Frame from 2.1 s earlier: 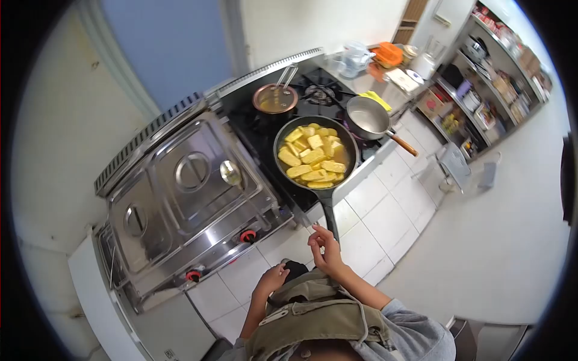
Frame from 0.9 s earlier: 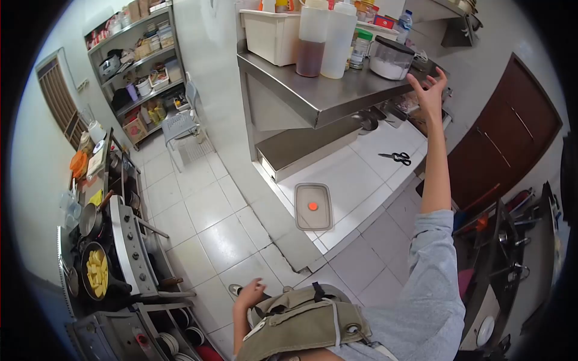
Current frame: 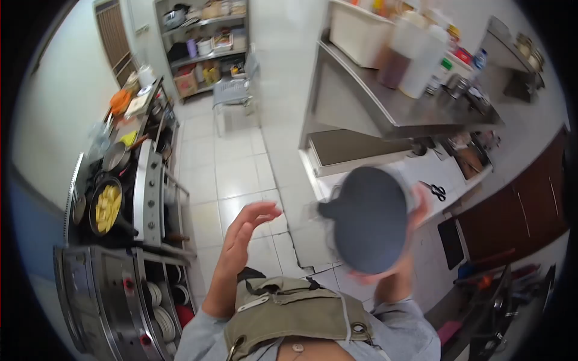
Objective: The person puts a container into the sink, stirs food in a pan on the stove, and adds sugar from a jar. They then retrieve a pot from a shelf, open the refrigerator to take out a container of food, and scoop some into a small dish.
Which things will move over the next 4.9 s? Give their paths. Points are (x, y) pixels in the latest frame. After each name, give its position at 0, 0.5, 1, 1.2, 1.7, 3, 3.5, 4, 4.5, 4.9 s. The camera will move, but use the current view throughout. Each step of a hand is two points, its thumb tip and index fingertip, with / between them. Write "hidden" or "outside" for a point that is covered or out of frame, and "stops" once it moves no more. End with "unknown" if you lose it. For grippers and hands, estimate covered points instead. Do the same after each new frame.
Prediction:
clear sugar jar with black flip lid: (370, 221) (184, 233) (126, 233) (118, 226) (110, 203) (104, 195) (102, 206) (103, 214) (101, 199) (102, 195)
small clear plastic scoop: hidden hidden hidden hidden hidden (97, 186) (77, 179) (83, 185) (93, 178) (97, 186)
left hand: (249, 222)/(270, 203) (150, 226)/(147, 225) (109, 236)/(106, 243) (103, 229)/(99, 236) (96, 210)/(92, 217) (93, 205)/(90, 209) (90, 218)/(90, 223) (93, 228)/(91, 233) (88, 210)/(87, 217) (92, 206)/(90, 211)
right hand: (353, 269)/(413, 185) (176, 239)/(166, 185) (126, 225)/(130, 221) (119, 214)/(120, 213) (110, 193)/(111, 193) (102, 177)/(102, 177) (85, 170)/(84, 169) (84, 176)/(84, 173) (93, 168)/(92, 168) (101, 179)/(98, 179)

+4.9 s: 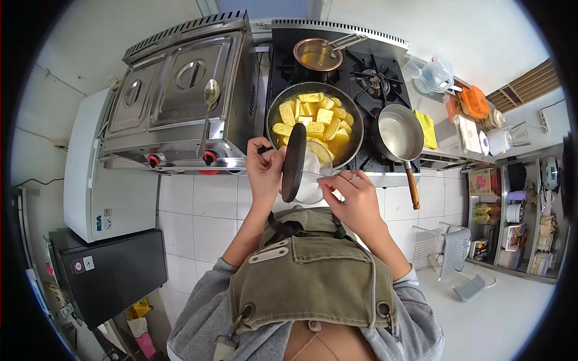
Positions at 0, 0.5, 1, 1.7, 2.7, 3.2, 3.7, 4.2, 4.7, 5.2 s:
clear sugar jar with black flip lid: (307, 171) (304, 172) (286, 168) (303, 181) (274, 217) outside hidden hidden hidden hidden
small clear plastic scoop: (313, 177) (312, 184) (350, 141) (316, 167) hidden hidden hidden hidden hidden hidden
long metal spoon: (209, 106) (209, 106) (209, 106) (209, 106) (209, 106) (209, 106) (209, 106) (209, 106) (209, 106) (227, 122)
left hand: (281, 147)/(269, 145) (279, 150)/(266, 149) (258, 151)/(245, 149) (275, 157)/(263, 157) (265, 195)/(255, 178) outside/(249, 355) outside (192, 321)/(187, 300) (170, 224)/(167, 208) (193, 195)/(194, 188)
right hand: (329, 188)/(327, 184) (327, 181)/(324, 177) (370, 142)/(370, 138) (328, 164)/(327, 160) (291, 230)/(300, 220) (189, 348)/outside unknown

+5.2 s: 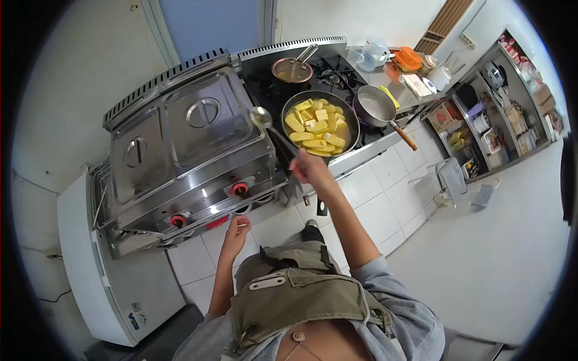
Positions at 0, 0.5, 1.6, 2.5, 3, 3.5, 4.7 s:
long metal spoon: (275, 134) (327, 132) (335, 131) (353, 134) (346, 126) (354, 131) (354, 127)
left hand: (249, 225)/(245, 220) (303, 202)/(296, 197) (300, 220)/(290, 217) (295, 222)/(286, 220) stops
right hand: (301, 149)/(293, 169) (344, 139)/(349, 147) (355, 134)/(349, 129) (377, 129)/(372, 128) (362, 125)/(360, 124) (373, 125)/(371, 124) (372, 123)/(370, 125)

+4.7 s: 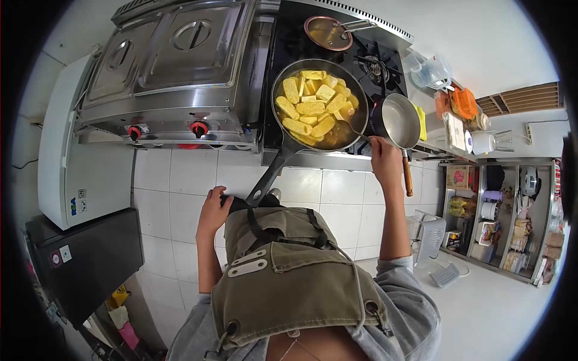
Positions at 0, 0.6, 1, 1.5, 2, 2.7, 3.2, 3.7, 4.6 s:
long metal spoon: (354, 130) (342, 135) (339, 143) (333, 116) (328, 135) (321, 85) (335, 101) (323, 144) (332, 118)
left hand: (230, 198)/(223, 188) (228, 200)/(221, 191) (227, 201)/(221, 191) (230, 199)/(223, 190) (234, 192)/(230, 185) (231, 193)/(232, 190) (237, 188)/(236, 183) (235, 189)/(235, 185) (237, 196)/(236, 190)
right hand: (375, 139)/(372, 140) (364, 143)/(363, 143) (366, 147)/(365, 145) (344, 127)/(342, 123) (340, 147)/(340, 145) (342, 97)/(340, 93) (356, 119)/(353, 112) (340, 158)/(340, 152) (347, 135)/(346, 127)

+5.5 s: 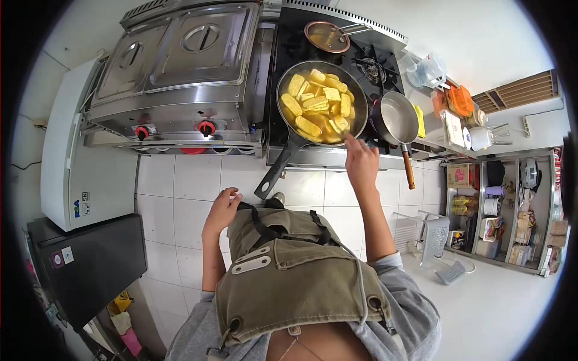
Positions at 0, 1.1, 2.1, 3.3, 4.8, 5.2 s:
long metal spoon: (337, 126) (338, 115) (343, 150) (469, 135) hidden hidden
left hand: (239, 196)/(236, 190) (239, 197)/(234, 191) (265, 192)/(263, 193) (359, 193)/(355, 199) (398, 263)/(399, 262) (354, 284)/(355, 284)
right hand: (349, 144)/(347, 138) (349, 132)/(349, 125) (358, 180)/(352, 171) (473, 149)/(473, 146) (414, 123)/(415, 115) (419, 135)/(427, 129)

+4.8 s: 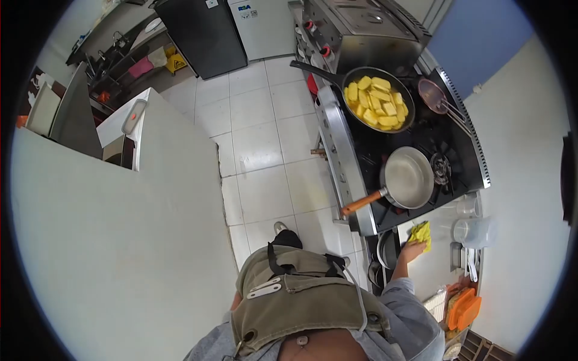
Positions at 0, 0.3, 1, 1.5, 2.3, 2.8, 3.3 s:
rectangular plastic lid with orange knob: (135, 116) (135, 116) (135, 116) (135, 116) (138, 121) (85, 131) (88, 168)
left hand: (245, 287)/(246, 291) (215, 231)/(215, 236) (203, 150)/(206, 155) (186, 94)/(188, 100) (143, 119)/(148, 120) (93, 129)/(94, 133) (90, 170)/(95, 176)
right hand: (417, 240)/(426, 239) (407, 246)/(418, 255) (297, 121)/(296, 125) (246, 81)/(248, 84) (175, 66)/(177, 67) (166, 84)/(164, 85) (59, 120)/(59, 122)

